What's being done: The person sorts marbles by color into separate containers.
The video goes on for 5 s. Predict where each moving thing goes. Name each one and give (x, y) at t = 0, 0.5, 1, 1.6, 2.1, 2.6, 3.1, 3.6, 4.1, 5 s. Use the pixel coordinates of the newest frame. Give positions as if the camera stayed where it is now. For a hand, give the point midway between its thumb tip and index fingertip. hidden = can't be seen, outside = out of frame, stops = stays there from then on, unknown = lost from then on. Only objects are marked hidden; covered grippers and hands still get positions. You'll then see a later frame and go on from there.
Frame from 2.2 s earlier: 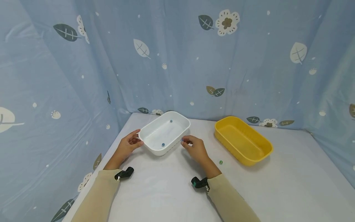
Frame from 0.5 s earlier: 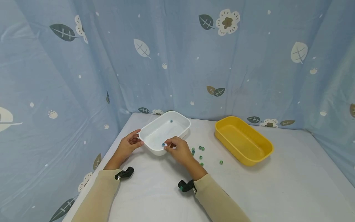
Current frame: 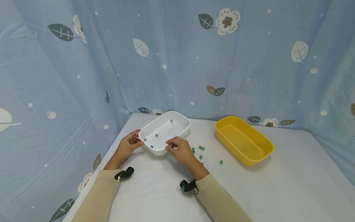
light blue marble: (193, 149) (193, 149) (193, 149) (193, 149) (193, 151) (193, 151) (193, 150) (189, 143) (185, 132) (183, 128)
right hand: (164, 147) (183, 145) (197, 145) (192, 154) (192, 154) (192, 154) (192, 151) (188, 143) (185, 132) (182, 127)

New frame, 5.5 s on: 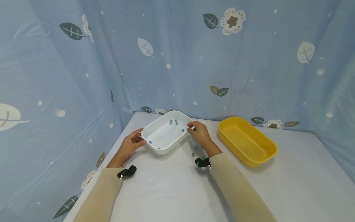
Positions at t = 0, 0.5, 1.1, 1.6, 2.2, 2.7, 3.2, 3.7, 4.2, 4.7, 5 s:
green marble: (193, 155) (193, 155) (193, 155) (193, 155) (193, 155) (193, 155) (193, 155) (193, 155) (194, 153) (197, 152) (206, 146)
left hand: (142, 136) (142, 136) (138, 129) (150, 135) (174, 150) (190, 155) (191, 154) (193, 153) (195, 157) (197, 155) (206, 147)
right hand: (187, 128) (193, 132) (213, 136) (242, 142) (272, 145) (280, 150) (277, 152) stops

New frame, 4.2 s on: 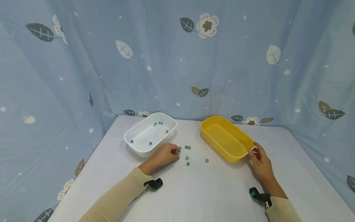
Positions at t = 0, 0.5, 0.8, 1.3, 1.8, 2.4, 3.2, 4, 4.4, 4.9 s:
green marble: (178, 153) (180, 152) (189, 145) (193, 137) (199, 131) (204, 126) (205, 126) (237, 144) stops
left hand: (178, 157) (181, 154) (189, 146) (194, 138) (200, 133) (203, 127) (204, 126) (200, 127) (196, 132) (190, 140)

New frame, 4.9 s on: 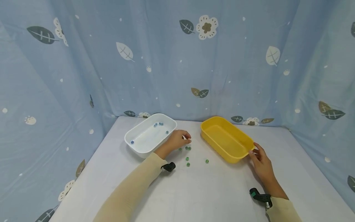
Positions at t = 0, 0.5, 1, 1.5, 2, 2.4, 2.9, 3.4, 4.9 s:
green marble: (180, 149) (180, 149) (180, 148) (180, 148) (180, 148) (186, 144) (192, 136) (198, 130) (203, 127)
left hand: (190, 140) (185, 145) (181, 149) (180, 151) (181, 150) (187, 146) (192, 138) (199, 131) (203, 128)

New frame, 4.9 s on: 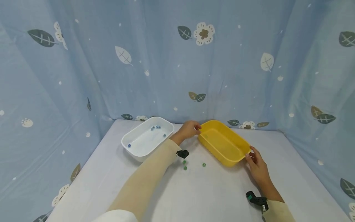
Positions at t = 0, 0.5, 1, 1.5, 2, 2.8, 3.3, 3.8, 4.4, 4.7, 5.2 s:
green marble: (200, 130) (225, 142) stops
dark green marble: (184, 151) (184, 151) (184, 151) (184, 150) (184, 150) (186, 149) (189, 145) (193, 138) (198, 133) (202, 131) (215, 133)
left hand: (200, 131) (193, 136) (187, 144) (185, 150) (185, 153) (187, 149) (190, 146) (193, 140) (199, 134) (202, 134) (202, 133)

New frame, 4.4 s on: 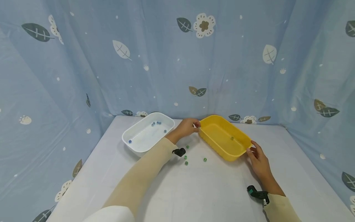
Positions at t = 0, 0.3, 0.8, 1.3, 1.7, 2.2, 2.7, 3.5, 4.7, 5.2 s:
dark green marble: (199, 128) (203, 127) (216, 128) stops
green marble: (185, 157) (185, 157) (185, 157) (185, 157) (185, 157) (185, 157) (185, 157) (185, 157) (186, 154) (192, 148)
left hand: (200, 130) (203, 129) (203, 128) (201, 132) (198, 137) (193, 145) (189, 155) (185, 160) (187, 156) (192, 151)

